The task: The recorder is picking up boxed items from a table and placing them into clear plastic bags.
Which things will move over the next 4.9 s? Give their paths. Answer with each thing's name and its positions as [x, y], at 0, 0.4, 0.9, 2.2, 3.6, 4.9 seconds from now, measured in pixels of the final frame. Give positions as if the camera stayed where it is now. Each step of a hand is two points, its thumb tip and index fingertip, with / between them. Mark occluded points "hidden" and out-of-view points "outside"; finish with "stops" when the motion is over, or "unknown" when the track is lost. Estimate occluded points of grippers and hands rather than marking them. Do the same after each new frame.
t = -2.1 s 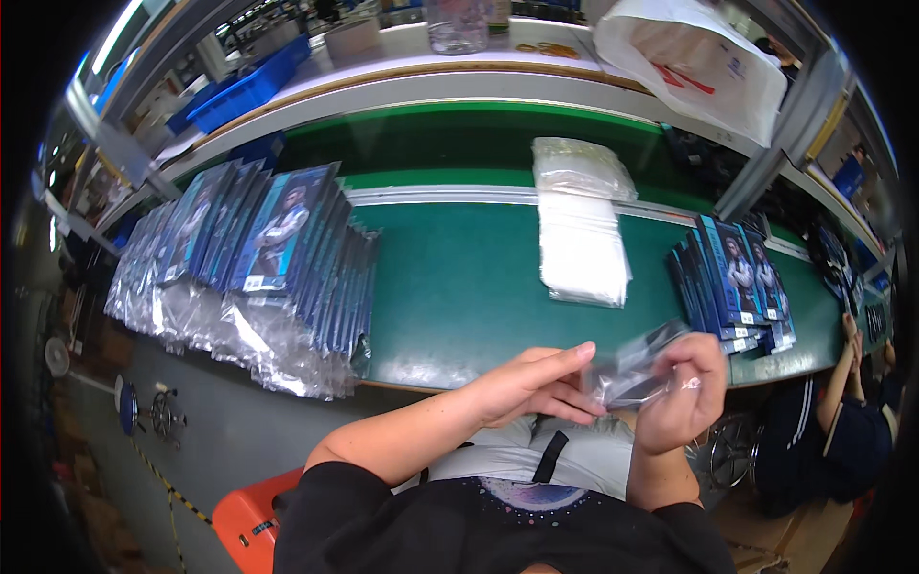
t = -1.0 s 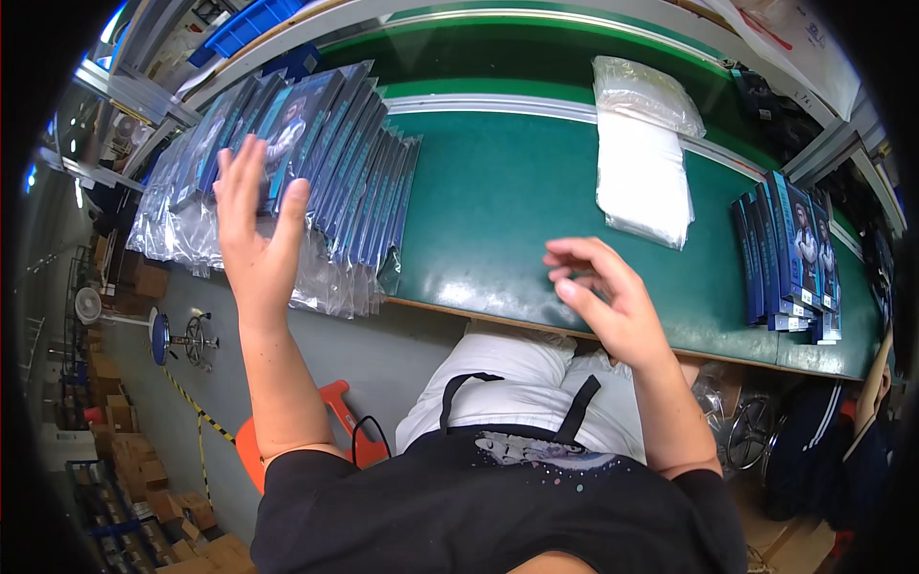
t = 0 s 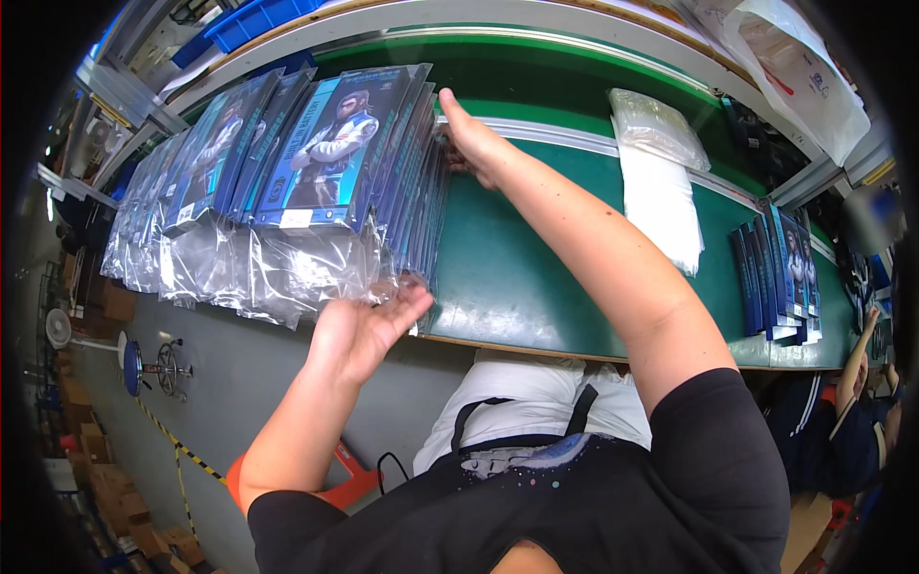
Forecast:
blue product box: [327, 151] [328, 164] [398, 147] stops
clear plastic bag: [322, 175] [321, 186] [383, 170] stops
stack of bagged blue boxes: [370, 198] [371, 202] [436, 203] stops
blue product box: [791, 265] [791, 265] [791, 265] [660, 303] [646, 297] [659, 287]
clear plastic bag: hidden hidden hidden [661, 209] [655, 249] [675, 300]
left hand: [362, 271]/[392, 276] [338, 268]/[383, 264] [567, 359]/[576, 351] [620, 221]/[626, 218] [606, 232]/[623, 228] [604, 318]/[611, 301]
right hand: [440, 87]/[426, 119] [427, 47]/[416, 77] [784, 217]/[813, 210] [680, 292]/[649, 249] [653, 282]/[667, 249] [690, 358]/[704, 335]

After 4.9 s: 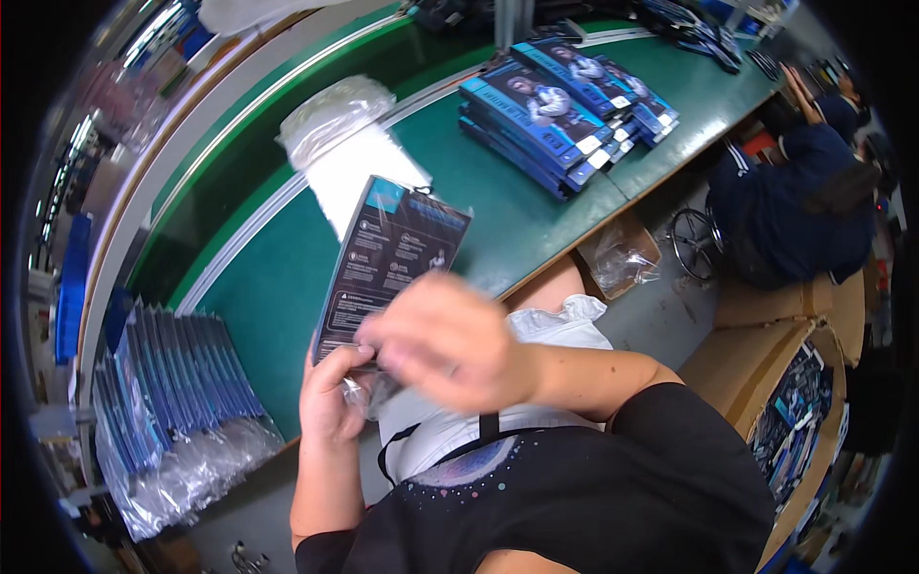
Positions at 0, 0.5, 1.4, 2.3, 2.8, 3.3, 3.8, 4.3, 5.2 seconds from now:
blue product box: [388, 273] [316, 359] [123, 400] hidden hidden hidden hidden hidden hidden
clear plastic bag: [382, 287] [317, 366] [129, 409] hidden hidden hidden hidden hidden hidden
blue product box: [540, 109] [540, 109] [540, 109] [512, 135] [454, 312] [447, 293] [424, 297] [357, 306] [467, 290]
clear plastic bag: hidden hidden [370, 199] [370, 199] [367, 194] [367, 196] [391, 257] [325, 276] [458, 300]
left hand: [356, 349]/[356, 325] [303, 419]/[288, 370] [150, 423]/[124, 410] [373, 261]/[378, 239] [367, 253]/[367, 244] [356, 260]/[357, 253] [366, 294]/[364, 272] [344, 284]/[358, 259] [363, 328]/[410, 336]
right hand: [404, 349]/[380, 326] [419, 255]/[414, 246] [431, 258]/[425, 264] [504, 168]/[518, 103] [460, 266]/[423, 253] [436, 257]/[420, 232] [431, 264]/[441, 251] [423, 366]/[402, 239] [396, 437]/[349, 432]

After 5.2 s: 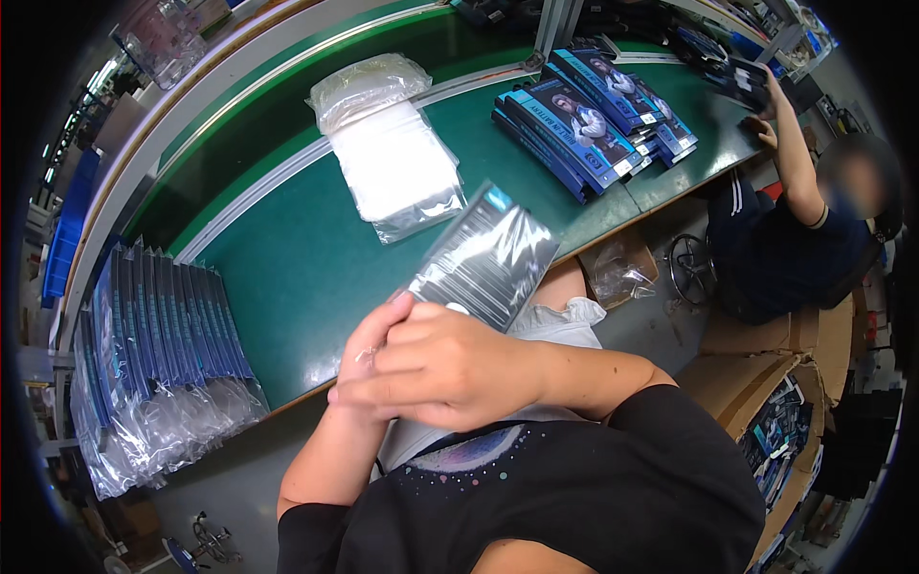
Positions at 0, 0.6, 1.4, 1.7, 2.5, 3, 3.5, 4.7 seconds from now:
blue product box: [485, 265] [342, 331] [97, 376] hidden hidden hidden hidden hidden
clear plastic bag: [478, 273] [337, 341] [101, 384] hidden hidden hidden hidden hidden
blue product box: [577, 129] [577, 129] [577, 129] [577, 129] [475, 281] [464, 280] [435, 256] [464, 257]
clear plastic bag: hidden hidden [369, 186] [369, 186] [387, 164] [391, 167] [409, 215] [456, 263]
left hand: [375, 292]/[423, 304] [320, 392]/[318, 310] [98, 356]/[77, 341] [347, 295]/[342, 279] [387, 219]/[390, 209] [367, 218]/[372, 210] [366, 235]/[374, 215] [379, 314]/[403, 259]
right hand: [399, 404]/[353, 391] [468, 214]/[461, 215] [569, 125]/[571, 106] [529, 140]/[562, 91] [491, 240]/[453, 225] [466, 240]/[436, 210] [442, 223]/[446, 207] [403, 351]/[381, 325]

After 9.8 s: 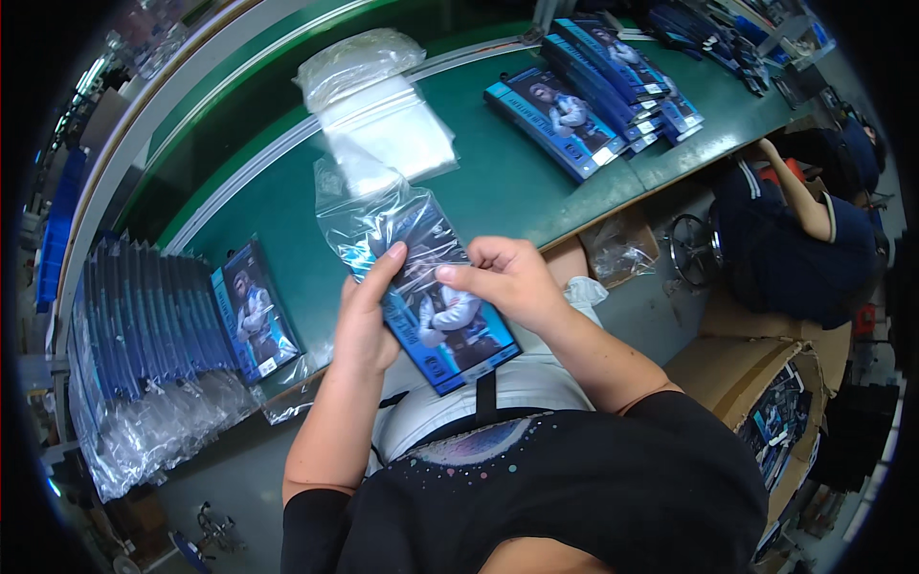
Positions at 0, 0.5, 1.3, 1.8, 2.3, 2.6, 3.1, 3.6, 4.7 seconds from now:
blue product box: [438, 298] [482, 235] [370, 288] [239, 294] [239, 313] stops
clear plastic bag: [405, 251] [526, 264] [362, 303] [242, 310] [243, 330] stops
blue product box: [557, 119] [557, 119] [557, 119] [557, 119] [535, 138] [558, 181] [476, 235] [447, 225] [398, 271]
clear plastic bag: hidden hidden hidden [386, 139] [386, 139] [387, 139] [384, 133] [385, 127] [360, 216]
left hand: [382, 242]/[391, 230] [419, 289]/[469, 271] [307, 358]/[307, 299] [277, 329]/[241, 305] [371, 190]/[376, 176] [373, 182]/[379, 166] [369, 204]/[383, 184] [362, 182]/[363, 167] [339, 209]/[356, 202]
right hand: [445, 279]/[461, 279] [519, 236]/[512, 184] [468, 194]/[468, 191] [504, 163]/[541, 95] [507, 166]/[557, 107] [547, 136]/[489, 164] [472, 203]/[431, 190] [446, 197]/[403, 176] [411, 267]/[421, 245]

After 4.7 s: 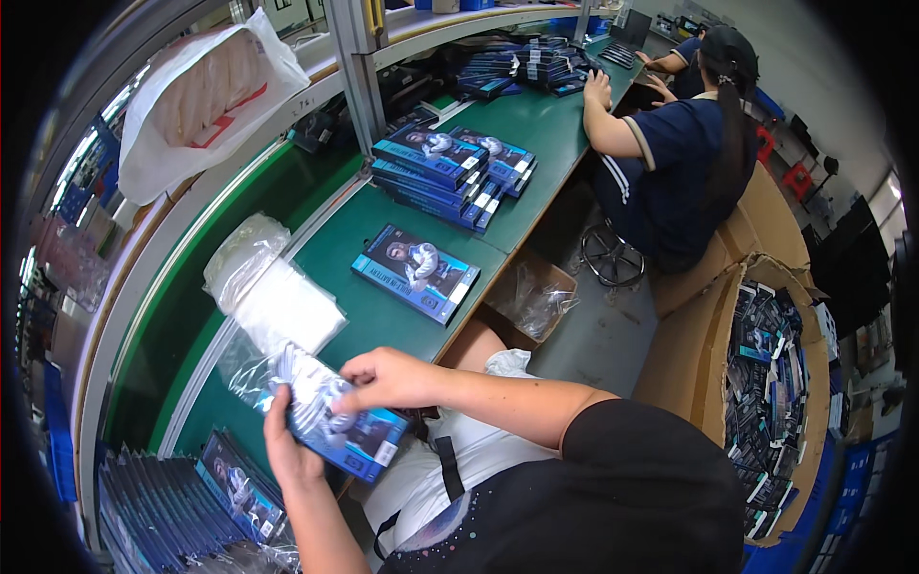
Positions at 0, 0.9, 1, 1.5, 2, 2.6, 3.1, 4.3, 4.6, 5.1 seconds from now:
blue product box: [337, 419] [214, 447] [233, 468] [228, 488] stops
clear plastic bag: [294, 387] [225, 459] [245, 480] [237, 501] stops
blue product box: [416, 271] [416, 271] [416, 271] [372, 303] [373, 391] [357, 380] [371, 383] [328, 408] [286, 386] [376, 378]
clear plastic bag: hidden hidden [288, 317] [288, 317] [288, 310] [284, 311] [292, 317] [269, 365] [275, 366] [376, 382]
left hand: [278, 387]/[289, 376] [253, 489]/[212, 457] [259, 496]/[214, 471] [296, 371]/[297, 353] [296, 366]/[291, 351] [294, 367]/[292, 358] [285, 366]/[285, 366] [269, 377]/[281, 367] [274, 382]/[291, 364] [303, 422]/[327, 389]
right hand: [347, 412]/[350, 391] [327, 404]/[302, 361] [348, 328]/[346, 278] [367, 333]/[383, 269] [369, 338]/[348, 339] [351, 348]/[326, 336] [354, 354]/[341, 326] [330, 387]/[342, 382] [352, 421]/[309, 335] [346, 488]/[308, 464]

